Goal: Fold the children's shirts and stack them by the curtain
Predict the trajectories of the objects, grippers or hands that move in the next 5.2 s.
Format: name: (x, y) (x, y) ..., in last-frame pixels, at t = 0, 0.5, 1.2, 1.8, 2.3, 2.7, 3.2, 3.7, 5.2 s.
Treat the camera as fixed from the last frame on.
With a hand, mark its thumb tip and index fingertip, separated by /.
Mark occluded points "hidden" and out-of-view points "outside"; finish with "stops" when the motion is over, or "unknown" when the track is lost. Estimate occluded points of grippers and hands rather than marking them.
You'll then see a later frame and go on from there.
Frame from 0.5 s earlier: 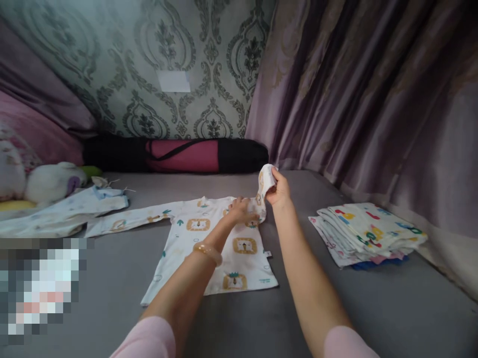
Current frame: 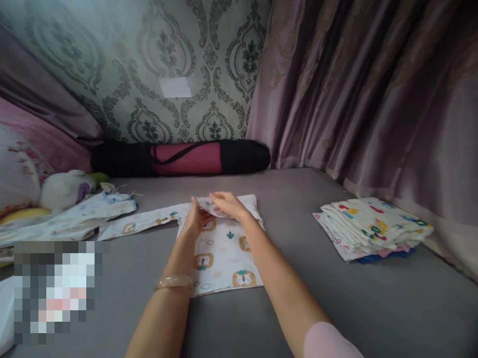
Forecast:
left hand: (196, 197)/(210, 201) (207, 206)/(205, 207) (199, 214)/(203, 207) (203, 214)/(205, 205) (205, 216)/(205, 207) (185, 209)/(184, 204) (134, 221)/(125, 224) (127, 229)/(109, 229) (126, 197)/(115, 184)
right hand: (212, 192)/(212, 195) (253, 191)/(249, 189) (238, 205)/(248, 197) (232, 205)/(235, 195) (229, 207)/(234, 197) unknown

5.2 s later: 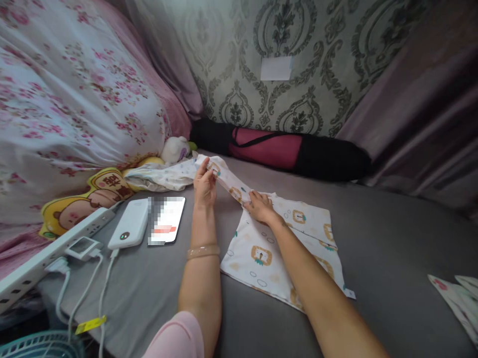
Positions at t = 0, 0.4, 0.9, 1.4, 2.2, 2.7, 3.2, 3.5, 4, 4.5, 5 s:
white lion-print child's shirt: (282, 245) (283, 245) (288, 254) (284, 251) (285, 250) (284, 247) (284, 244) (283, 248) (289, 253) (296, 262) (295, 294)
left hand: (215, 170)/(209, 156) (250, 168)/(251, 153) (287, 190)/(293, 185) (253, 215)/(258, 210) (271, 203)/(275, 198) (274, 208)/(269, 197) unknown
right hand: (245, 203)/(248, 194) (244, 203)/(249, 190) (325, 206)/(300, 201) (310, 216)/(313, 207) (298, 215)/(298, 203) (298, 218)/(308, 210) (343, 250)/(340, 240) (347, 306)/(342, 291) (364, 344)/(341, 314) outside/(368, 343) outside

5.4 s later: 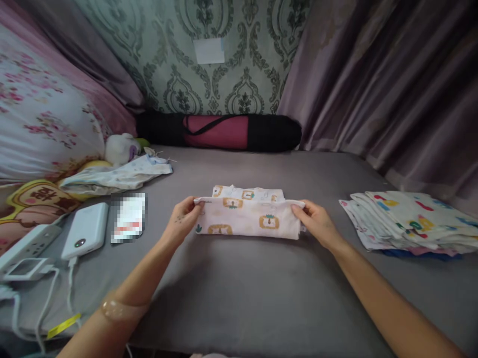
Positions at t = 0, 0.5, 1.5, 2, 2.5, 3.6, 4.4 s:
left hand: (205, 202)/(206, 206) (211, 191)/(215, 189) (245, 204)/(244, 192) (228, 205)/(223, 191) (227, 200)/(221, 188) (219, 198)/(218, 191) (199, 189)/(208, 186)
right hand: (292, 207)/(288, 209) (284, 193)/(284, 194) (248, 207)/(244, 194) (261, 208)/(262, 194) (267, 202)/(272, 189) (230, 204)/(231, 190) (210, 202)/(213, 189)

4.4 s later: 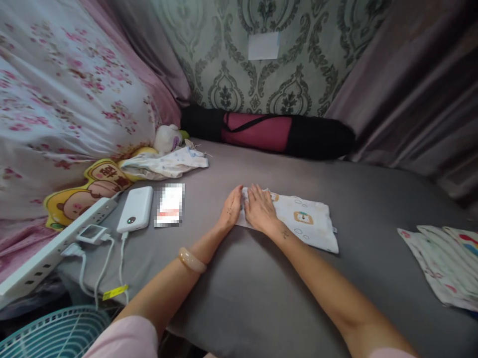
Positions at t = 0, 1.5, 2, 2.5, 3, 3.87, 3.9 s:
white lion-print child's shirt: (285, 218) (283, 217) (283, 217) (303, 191) (291, 232) (284, 227) (284, 227)
left hand: (238, 189)/(243, 187) (262, 197)/(256, 195) (259, 194)/(257, 193) (270, 173)/(266, 171) (244, 246)/(260, 245) (282, 226)/(278, 210) (282, 225)/(277, 209)
right hand: (245, 204)/(248, 190) (307, 211)/(303, 201) (316, 207)/(310, 202) (359, 196)/(348, 190) (355, 275)/(328, 264) (287, 229)/(284, 210) (288, 229)/(286, 210)

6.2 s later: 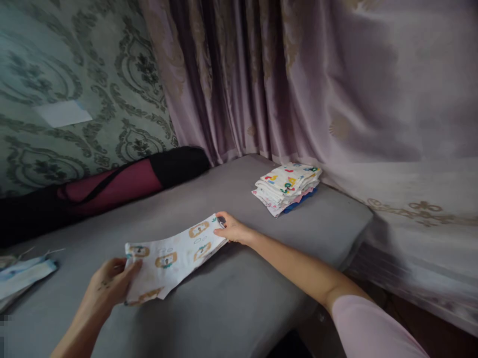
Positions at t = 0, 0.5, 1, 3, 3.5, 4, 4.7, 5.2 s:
white lion-print child's shirt: (173, 261) (243, 194) (288, 170) hidden hidden (243, 190) stops
white baby shirt with blue trim and ties: (22, 275) hidden hidden outside outside (32, 277) (119, 270) (134, 278)
left hand: (141, 257)/(134, 260) (219, 192)/(216, 186) (278, 176)/(269, 168) outside outside (27, 216)/(51, 207) (125, 234)/(136, 225) (155, 227)/(162, 226)
right hand: (215, 232)/(216, 216) (276, 176)/(271, 174) unknown

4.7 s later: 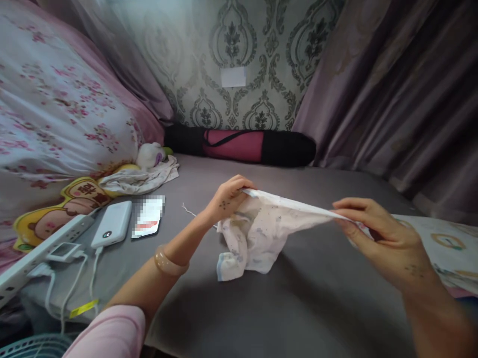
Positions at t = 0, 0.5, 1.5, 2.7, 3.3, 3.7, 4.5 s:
white baby shirt with blue trim and ties: (261, 229) (258, 241) (263, 236) (268, 243) (282, 201) (267, 191) (272, 182)
left hand: (248, 192)/(256, 190) (271, 202)/(270, 203) (247, 242)/(239, 237) (242, 189)/(239, 190) (234, 139)/(231, 144) (242, 157)/(239, 158) (252, 145)/(250, 149)
right hand: (339, 221)/(331, 216) (301, 240)/(292, 227) (286, 201)/(286, 202) (309, 208)/(303, 209) (339, 166)/(322, 166) (320, 182)/(315, 181) (322, 162)/(316, 163)

